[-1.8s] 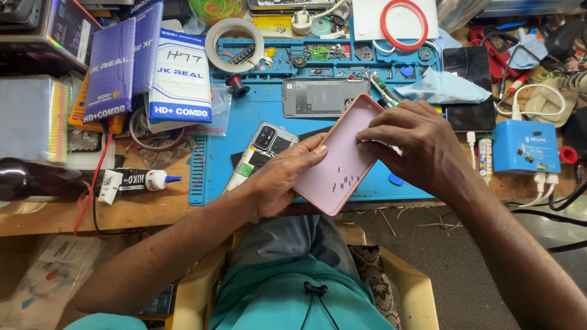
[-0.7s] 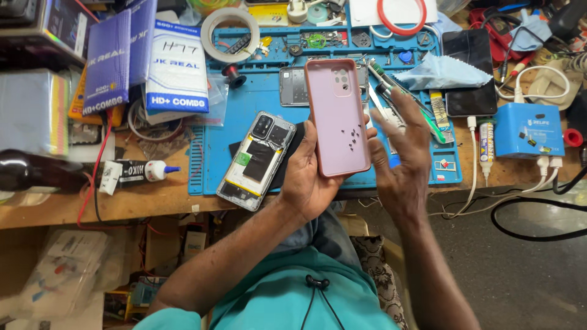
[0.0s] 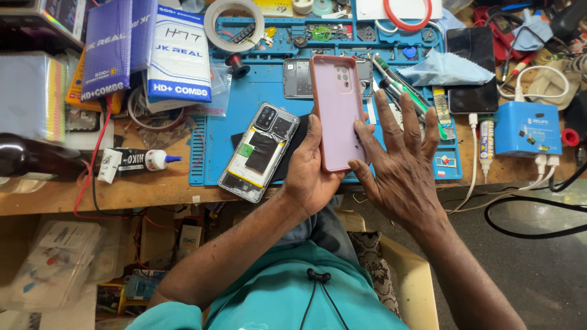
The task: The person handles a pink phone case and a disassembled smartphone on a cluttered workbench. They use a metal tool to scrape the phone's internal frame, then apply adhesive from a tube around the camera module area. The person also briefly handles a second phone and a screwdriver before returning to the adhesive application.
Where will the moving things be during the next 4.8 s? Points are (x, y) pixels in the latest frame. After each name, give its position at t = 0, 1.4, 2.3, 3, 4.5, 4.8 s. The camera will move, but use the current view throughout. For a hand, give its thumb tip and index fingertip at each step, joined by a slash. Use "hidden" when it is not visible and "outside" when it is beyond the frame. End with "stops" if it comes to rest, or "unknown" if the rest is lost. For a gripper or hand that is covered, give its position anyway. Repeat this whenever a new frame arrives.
pink phone case: (338, 113) (407, 130) (282, 53) (193, 100) (82, 97) (93, 105)
left hand: (309, 118)/(349, 107) (388, 126)/(384, 84) (244, 84)/(294, 46) (186, 115)/(217, 89) (39, 38)/(69, 29) (45, 18)/(79, 17)
right hand: (351, 160)/(359, 124) (384, 110)/(361, 82) (461, 76)/(451, 41) (311, 74)/(339, 92) (359, 125)/(356, 117) (328, 106)/(318, 107)

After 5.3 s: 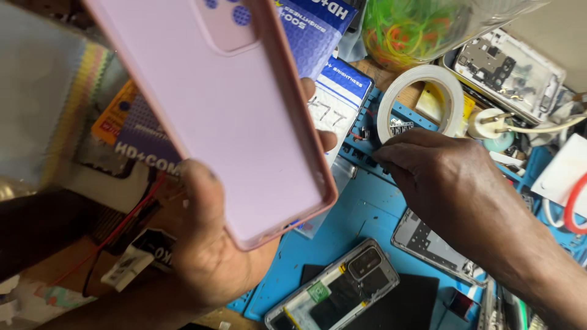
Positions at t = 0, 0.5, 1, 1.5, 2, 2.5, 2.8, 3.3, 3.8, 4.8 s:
pink phone case: (225, 105) (241, 115) (243, 108) (355, 124) (395, 154) (522, 238) (579, 185) stops
disassembled smartphone: (332, 293) (332, 293) (332, 293) (332, 293) (332, 293) (343, 284) (340, 266) (370, 252) (306, 220) (327, 268)
phone back cover: (437, 246) (437, 246) (437, 246) (437, 246) (437, 246) (437, 246) (437, 246) (437, 246) (437, 246) (441, 215)
left hand: (190, 171)/(267, 83) (213, 148)/(295, 91) (218, 136)/(291, 87) (303, 130)/(374, 126) (358, 150)/(380, 117) (340, 276)/(355, 200) (328, 268)/(339, 194) (355, 240)/(357, 199) (273, 206)/(290, 178) (308, 251)/(335, 212)
right hand: (390, 170)/(377, 155) (384, 167)/(376, 154) (395, 162)/(381, 147) (475, 196)/(466, 199) (509, 268)/(558, 260) (507, 266)/(535, 224) (492, 237)/(549, 215) (360, 278)/(361, 247) (444, 226)/(470, 217) (428, 224)/(452, 174)

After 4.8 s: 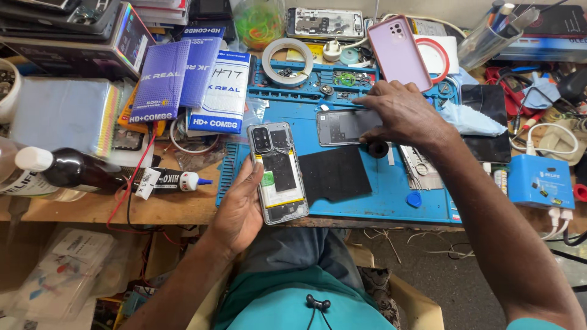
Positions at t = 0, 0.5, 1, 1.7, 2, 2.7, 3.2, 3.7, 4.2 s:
disassembled smartphone: (277, 172) (299, 176) (296, 177) (296, 177) (296, 177) (296, 177) (296, 177) (303, 183) (300, 182)
phone back cover: (356, 126) (424, 71) (328, 177) (373, 220) (390, 237) (387, 179) (385, 181) (305, 182) (304, 181)
left hand: (258, 164)/(275, 145) (281, 180)/(292, 155) (299, 169)/(324, 134) (364, 193)/(388, 161) (386, 215)/(400, 206) (364, 161)/(381, 176) (322, 163)/(321, 125) (272, 151)/(278, 121) (287, 149)/(291, 125)
right hand: (364, 145)/(356, 104) (463, 60)/(462, 58) (307, 212)/(324, 153) (377, 260)/(379, 183) (378, 211)/(380, 154) (404, 228)/(401, 223) (377, 224)/(387, 184) (295, 209)/(318, 174) (295, 208)/(320, 177)

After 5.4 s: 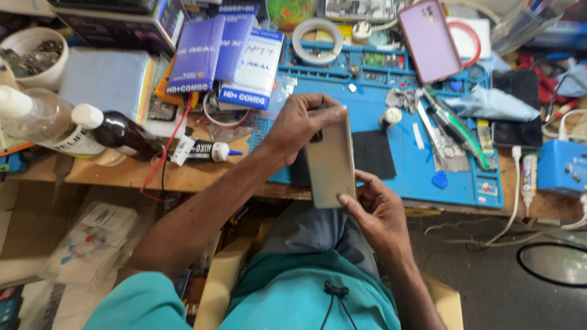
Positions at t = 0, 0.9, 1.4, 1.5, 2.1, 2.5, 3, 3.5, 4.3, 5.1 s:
disassembled smartphone: (331, 158) (332, 133) (348, 120) (349, 120) (343, 126) (357, 147) (357, 146) (359, 150) (362, 145) (352, 90)
phone back cover: (331, 158) (336, 133) hidden hidden hidden hidden hidden hidden hidden hidden
left hand: (344, 114)/(344, 118) (311, 117)/(335, 98) (333, 108)/(335, 93) (335, 107)/(337, 93) (340, 110)/(340, 94) (336, 139)/(342, 129) (346, 140)/(349, 132) (350, 145)/(350, 136) (327, 125)/(336, 121) (315, 74)/(368, 74)
right hand: (343, 197)/(346, 174) (327, 180)/(346, 144) (362, 150)/(383, 116) (364, 151)/(381, 115) (359, 154)/(374, 124) (382, 155)/(375, 138) (372, 150)/(372, 138) (368, 151)/(372, 141) (401, 152)/(400, 139) (372, 150)/(390, 124)

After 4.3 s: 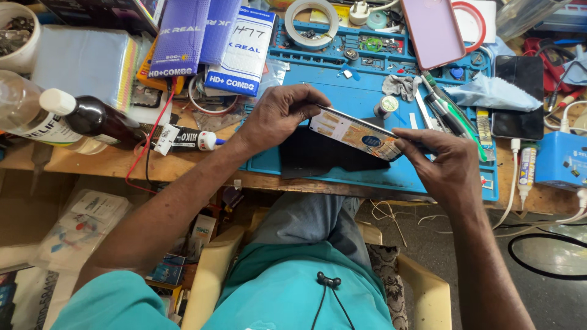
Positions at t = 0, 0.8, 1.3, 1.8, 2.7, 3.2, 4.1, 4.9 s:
disassembled smartphone: (356, 134) (347, 76) (348, 88) (363, 53) (354, 61) (362, 78) (369, 88) (340, 148)
left hand: (320, 113)/(331, 108) (308, 57)/(365, 58) (314, 68)/(369, 72) (329, 23)/(388, 31) (321, 37)/(373, 39) (343, 55)/(370, 58) (365, 75)/(367, 55) (307, 173)/(311, 123)
right hand: (397, 142)/(396, 128) (367, 139)/(387, 113) (392, 101)/(419, 40) (412, 69)/(427, 38) (373, 111)/(380, 74) (380, 72)/(385, 54) (393, 83)/(410, 52) (344, 181)/(326, 155)

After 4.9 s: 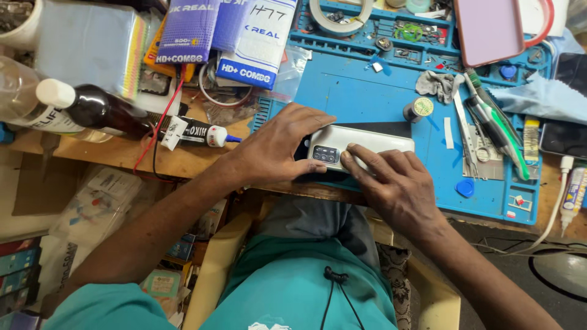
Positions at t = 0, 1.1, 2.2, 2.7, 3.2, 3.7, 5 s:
disassembled smartphone: (360, 149) (347, 156) (365, 154) stops
phone back cover: (360, 149) (360, 153) (370, 81) stops
black adhesive tube with blue tip: (197, 133) (197, 133) (197, 133) (197, 133) (202, 136) (319, 213) (226, 114)
metal tweezers: (464, 133) hidden (466, 96) hidden hidden hidden (490, 122)
purple JK Real packet: (188, 23) hidden hidden outside (176, 13) stops
purple JK Real packet: (229, 18) hidden hidden outside outside stops
white and blue JK Real packet: (260, 39) hidden (260, 31) (243, 20) stops
left hand: (322, 173)/(330, 119) (314, 150)/(330, 113) outside (265, 36)/outside (201, 156)/(213, 116) (323, 236)/(332, 203) (295, 171)/(284, 103)
right hand: (361, 183)/(344, 156) (382, 183)/(376, 142) (479, 91)/(474, 75) (469, 95)/(469, 85) unknown

